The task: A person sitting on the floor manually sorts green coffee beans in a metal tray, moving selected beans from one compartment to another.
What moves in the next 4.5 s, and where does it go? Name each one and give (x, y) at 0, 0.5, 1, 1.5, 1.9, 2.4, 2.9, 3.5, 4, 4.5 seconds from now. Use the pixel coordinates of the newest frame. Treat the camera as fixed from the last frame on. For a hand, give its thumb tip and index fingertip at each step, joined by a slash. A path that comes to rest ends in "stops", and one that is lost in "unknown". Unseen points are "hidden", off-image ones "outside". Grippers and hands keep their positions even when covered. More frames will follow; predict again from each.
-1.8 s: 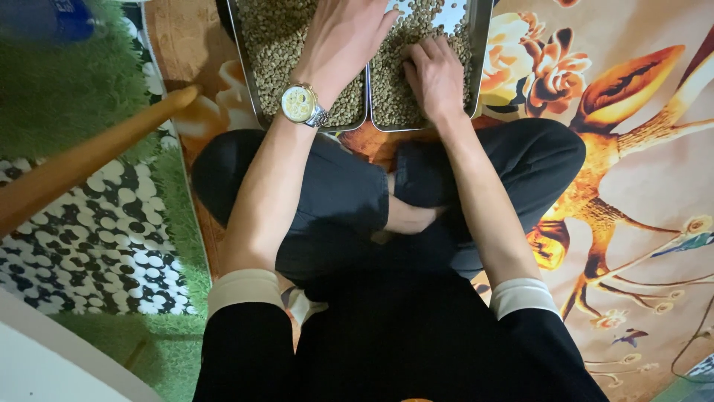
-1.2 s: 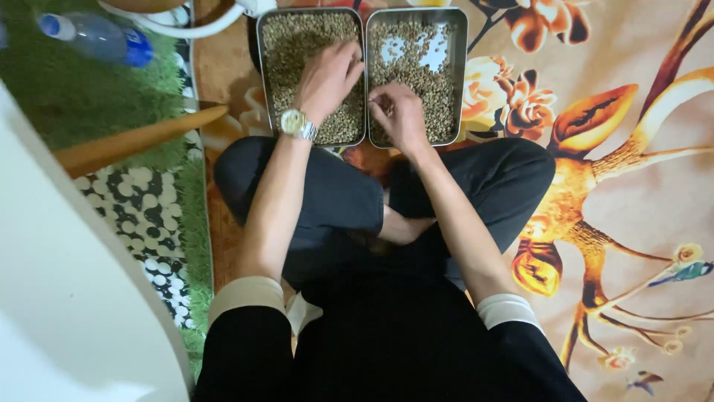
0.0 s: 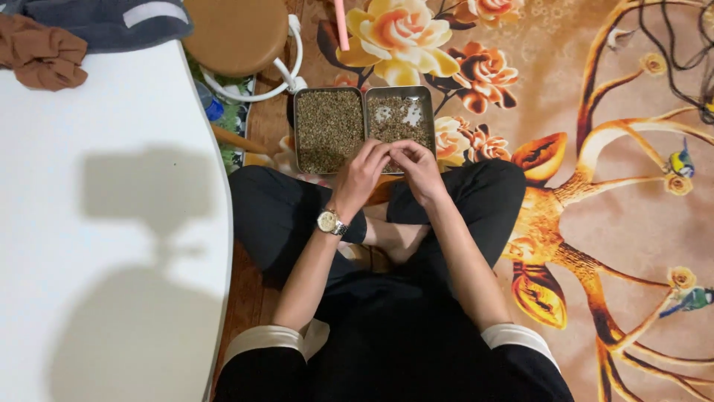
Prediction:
left hand: (388, 158)/(392, 148) (363, 155)/(363, 151) (347, 134)/(346, 131) (350, 123)/(349, 120) (396, 143)/(399, 134) (407, 153)/(412, 135) (403, 133)/(408, 133) (394, 132)/(399, 131) stops
right hand: (389, 152)/(387, 146) (368, 154)/(367, 149) (361, 139)/(360, 136) (410, 107)/(412, 110) (430, 114)/(429, 115) (434, 117)/(433, 117) (431, 120)/(431, 119) (404, 135)/(405, 126) stops

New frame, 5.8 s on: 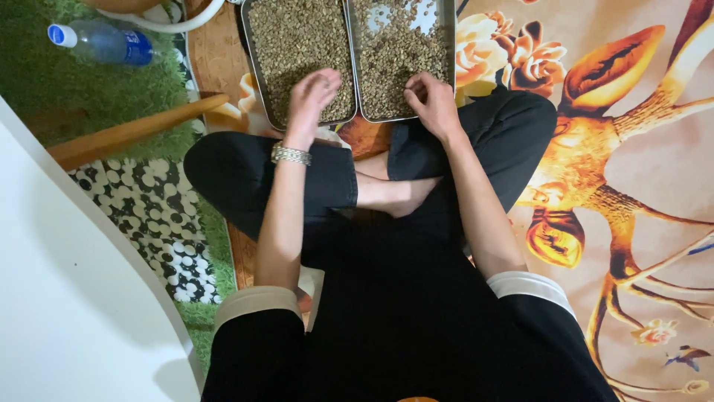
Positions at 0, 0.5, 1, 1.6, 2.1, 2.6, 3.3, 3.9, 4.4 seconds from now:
left hand: (326, 77)/(333, 69) (303, 83)/(301, 73) (298, 81)/(301, 77) (309, 84)/(323, 84) (347, 86)/(366, 82) (352, 88)/(370, 84) (350, 88)/(370, 84) (356, 94)/(371, 83) (358, 95)/(372, 87)
right hand: (409, 94)/(409, 89) (409, 90)/(410, 78) (397, 90)/(394, 90) (388, 72)/(374, 84) (386, 75)/(369, 77) (390, 78)/(373, 77) (399, 77)/(383, 76) (380, 89)/(372, 85) (376, 93)/(374, 84)

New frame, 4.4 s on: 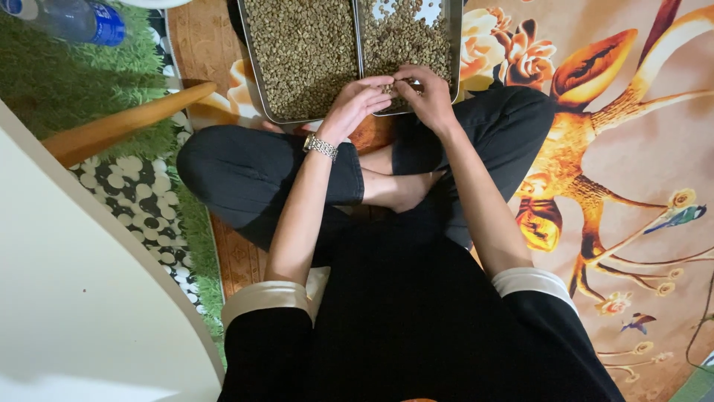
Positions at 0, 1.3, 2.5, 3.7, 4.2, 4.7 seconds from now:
left hand: (380, 87)/(393, 79) (385, 88)/(391, 74) (407, 85)/(412, 72) (429, 69)/(437, 59) stops
right hand: (398, 86)/(396, 76) (430, 82)/(436, 72) (462, 73)/(459, 72) (529, 75)/(528, 70) (519, 76)/(519, 72) (514, 77)/(514, 73)

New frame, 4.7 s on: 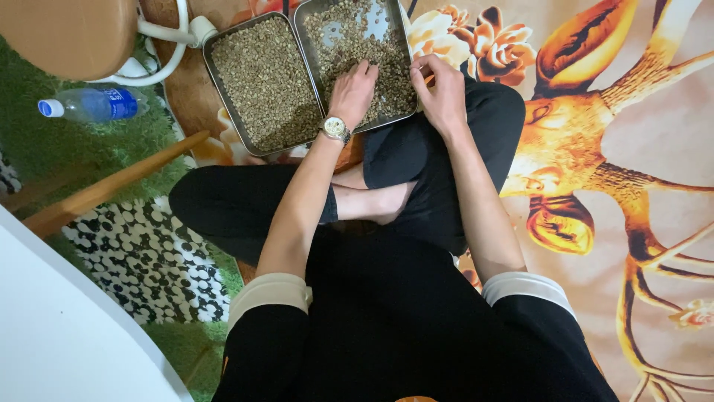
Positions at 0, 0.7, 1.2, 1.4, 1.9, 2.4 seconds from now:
left hand: (365, 82)/(369, 72) (292, 104)/(291, 102) (264, 113)/(263, 112) stops
right hand: (414, 73)/(414, 69) (389, 86)/(382, 76) (371, 80)/(365, 72) (362, 85)/(358, 82) (307, 94)/(304, 89) (367, 91)/(356, 76)

